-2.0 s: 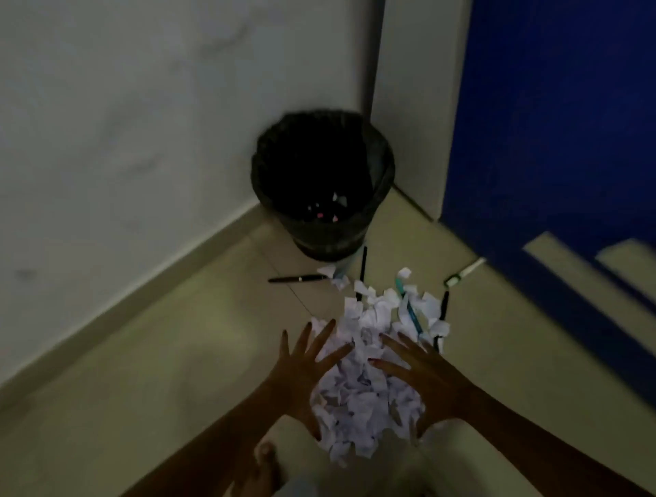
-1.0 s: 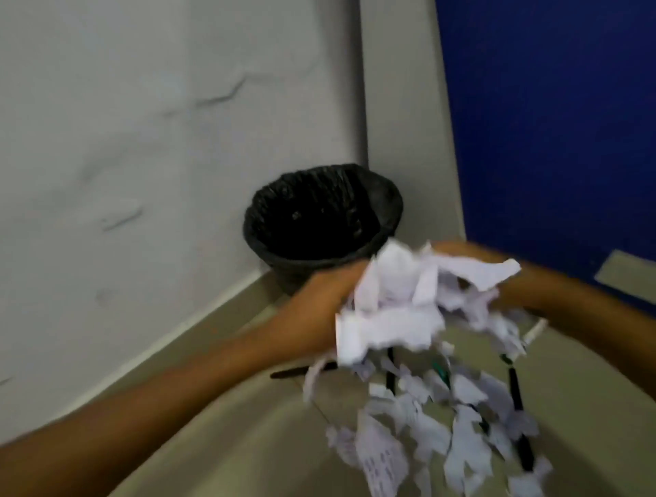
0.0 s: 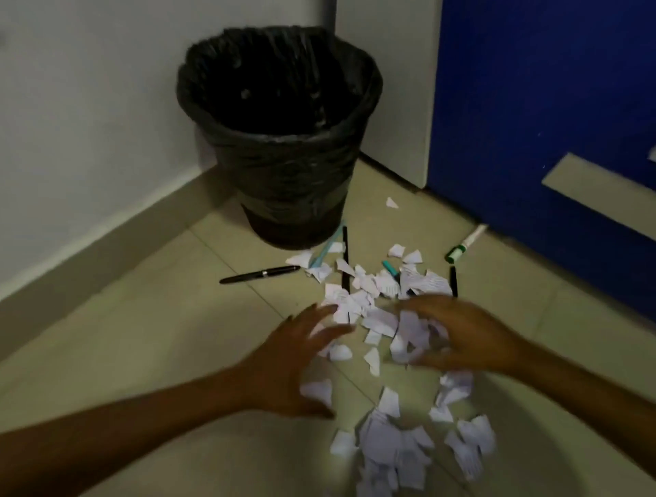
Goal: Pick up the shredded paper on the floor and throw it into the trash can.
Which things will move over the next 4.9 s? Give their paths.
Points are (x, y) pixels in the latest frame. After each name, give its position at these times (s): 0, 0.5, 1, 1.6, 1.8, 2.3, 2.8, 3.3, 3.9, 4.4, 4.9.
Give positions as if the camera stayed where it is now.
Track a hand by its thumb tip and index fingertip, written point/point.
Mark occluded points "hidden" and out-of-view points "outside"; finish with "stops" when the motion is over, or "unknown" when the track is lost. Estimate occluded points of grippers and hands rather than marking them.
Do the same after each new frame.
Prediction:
shredded white paper: (395, 359) (372, 428) (369, 339) (374, 381) (374, 381) (373, 401) (369, 413) stops
left hand: (332, 417)/(346, 328) (371, 442)/(376, 373) (363, 350)/(361, 299) (356, 322)/(359, 290) (346, 334)/(361, 303) (354, 361)/(369, 327) (362, 350)/(375, 316) (355, 374)/(373, 340) (351, 372)/(369, 338) (347, 369)/(362, 333) (376, 365)/(392, 334)
right hand: (411, 369)/(394, 310) (370, 458)/(358, 400) (368, 343)/(364, 304) (413, 272)/(400, 253) (428, 285)/(422, 277) (421, 386)/(409, 376) (437, 320)/(442, 309) (486, 364)/(484, 332) (415, 345)/(412, 303) (402, 339)/(391, 302) (537, 482)/(515, 416)

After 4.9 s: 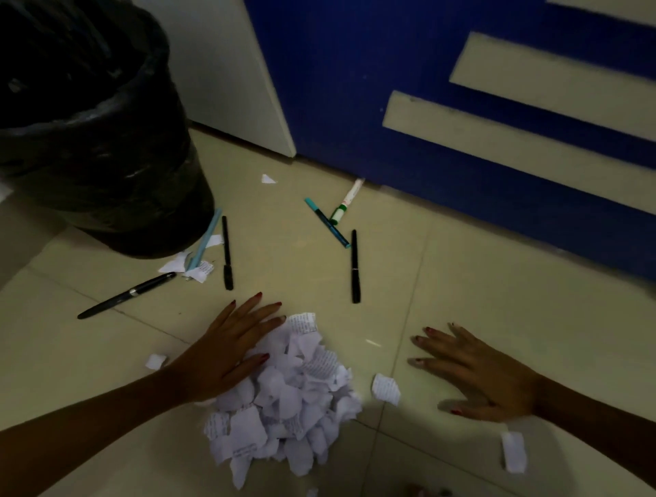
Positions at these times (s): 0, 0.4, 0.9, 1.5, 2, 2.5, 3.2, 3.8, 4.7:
shredded white paper: (282, 398) (282, 398) (273, 392) (273, 372) (261, 346) (113, 10) (46, 98) (46, 98) (262, 378)
left hand: (269, 348)/(282, 312) (287, 360)/(302, 323) (250, 395)/(234, 319) (267, 412)/(259, 349) (240, 346)/(241, 335) (62, 18)/(71, 9) outside (202, 425)/(195, 322) (260, 378)/(272, 371)
right hand: (438, 400)/(413, 349) (434, 424)/(413, 379) (309, 367)/(298, 315) (268, 414)/(242, 354) (262, 319)/(259, 326) outside/(129, 26) (58, 34)/(45, 7) (255, 322)/(234, 276) (291, 395)/(285, 391)

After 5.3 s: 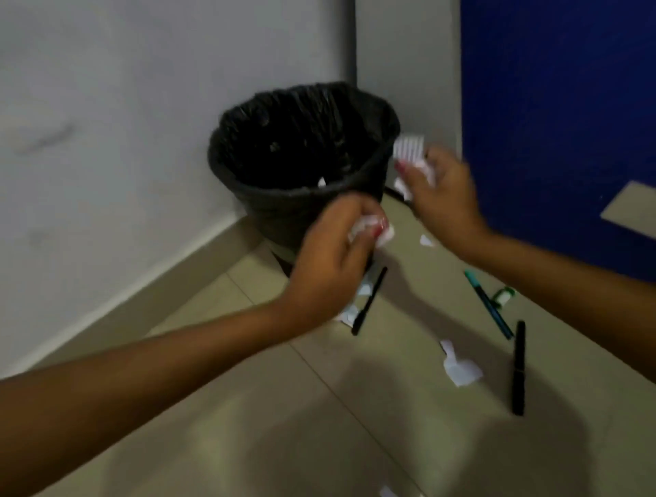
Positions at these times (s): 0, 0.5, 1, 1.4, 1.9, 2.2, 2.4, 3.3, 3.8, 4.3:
shredded white paper: (395, 197) (330, 169) (330, 169) (330, 169) (330, 169) (330, 169) (330, 169) (385, 446) (362, 477) (380, 442)
left hand: (363, 201)/(372, 208) (258, 102)/(260, 81) (353, 322)/(340, 294) (352, 308)/(340, 304) (328, 297)/(326, 291) (333, 307)/(329, 288) (340, 303)/(335, 291) (381, 447)/(404, 415) (378, 475)/(360, 462) (376, 434)/(369, 426)
right hand: (397, 147)/(391, 151) (329, 113)/(336, 95) (460, 383)/(433, 345) (435, 365)/(433, 365) (374, 280)/(365, 274) (367, 300)/(369, 284) (376, 300)/(377, 297) (420, 261)/(425, 256) (413, 427)/(415, 419) outside

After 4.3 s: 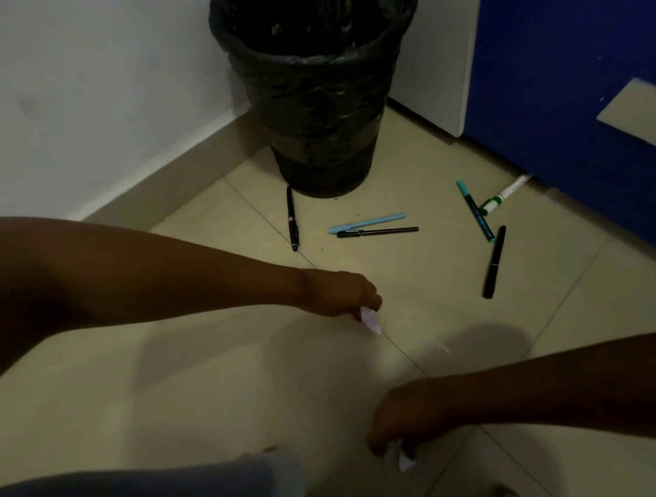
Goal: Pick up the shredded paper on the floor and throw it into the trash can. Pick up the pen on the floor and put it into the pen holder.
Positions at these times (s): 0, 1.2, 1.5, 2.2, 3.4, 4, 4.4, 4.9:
shredded white paper: (370, 320) (323, 74) stops
black pen with silver band: (292, 218) (292, 218) (292, 218) (292, 218) (292, 218) (292, 218) (289, 227) (297, 168)
thin black pen: (377, 232) (377, 232) (377, 232) (377, 232) (377, 232) (377, 232) (377, 232) (358, 233)
black mesh pen holder: hidden hidden hidden hidden hidden (460, 72) (351, 262) (347, 262)
left hand: (368, 313)/(361, 309) (338, 61)/(345, 32) (377, 230)/(396, 200) (364, 341)/(390, 258) unknown
right hand: (406, 450)/(379, 435) outside (429, 124)/(423, 118) (427, 331)/(393, 266) unknown

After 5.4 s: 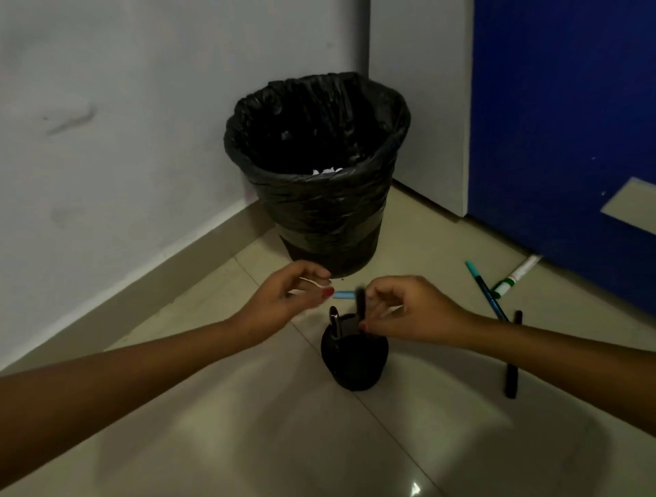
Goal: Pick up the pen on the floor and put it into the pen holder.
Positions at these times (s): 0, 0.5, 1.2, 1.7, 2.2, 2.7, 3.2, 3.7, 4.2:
thin black pen: (361, 305) (310, 433) (348, 400) (336, 342) (348, 337) (359, 333) (370, 328) stops
light blue pen: (346, 295) (354, 291) (421, 270) (462, 272) (522, 349) (445, 316) (360, 323) (383, 334) (383, 334)
dark marker with teal cap: (487, 291) (487, 291) (487, 291) (487, 291) (487, 291) (487, 291) (487, 291) (487, 291) (457, 303)
white marker with green cap: (516, 277) (516, 277) (516, 277) (516, 277) (516, 277) (516, 277) (516, 277) (528, 298) (523, 338)
thick black pen: (514, 355) (514, 355) (514, 355) (514, 355) (510, 363) (382, 353) (377, 358) stops
left hand: (333, 292)/(332, 275) (327, 279)/(336, 271) (312, 393)/(309, 393) (346, 324)/(344, 311) (467, 339)/(480, 325) (409, 311)/(412, 300) (342, 305)/(338, 296) (463, 301)/(477, 274) (452, 288)/(454, 278)
right hand: (363, 324)/(360, 315) (375, 297)/(368, 286) (418, 283)/(412, 284) (461, 286)/(457, 286) (502, 356)/(520, 362) (396, 283)/(403, 303) (360, 295)/(348, 288) (517, 279)/(507, 258) (527, 344)/(521, 335)

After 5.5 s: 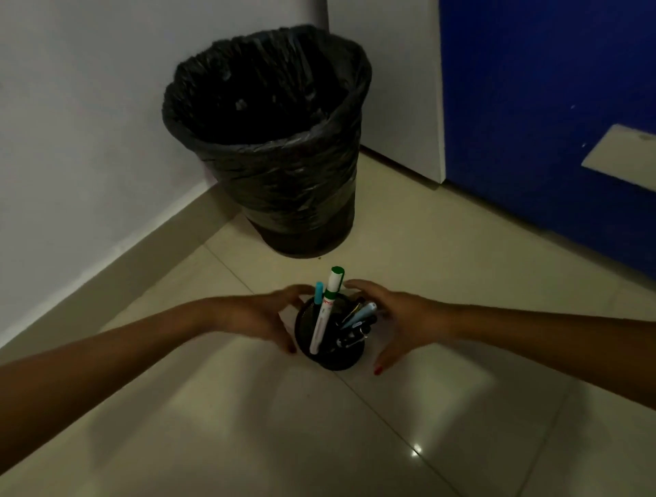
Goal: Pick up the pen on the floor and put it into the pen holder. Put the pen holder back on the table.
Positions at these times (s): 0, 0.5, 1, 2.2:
left hand: (306, 354)/(327, 295) (337, 280)/(334, 244) unknown

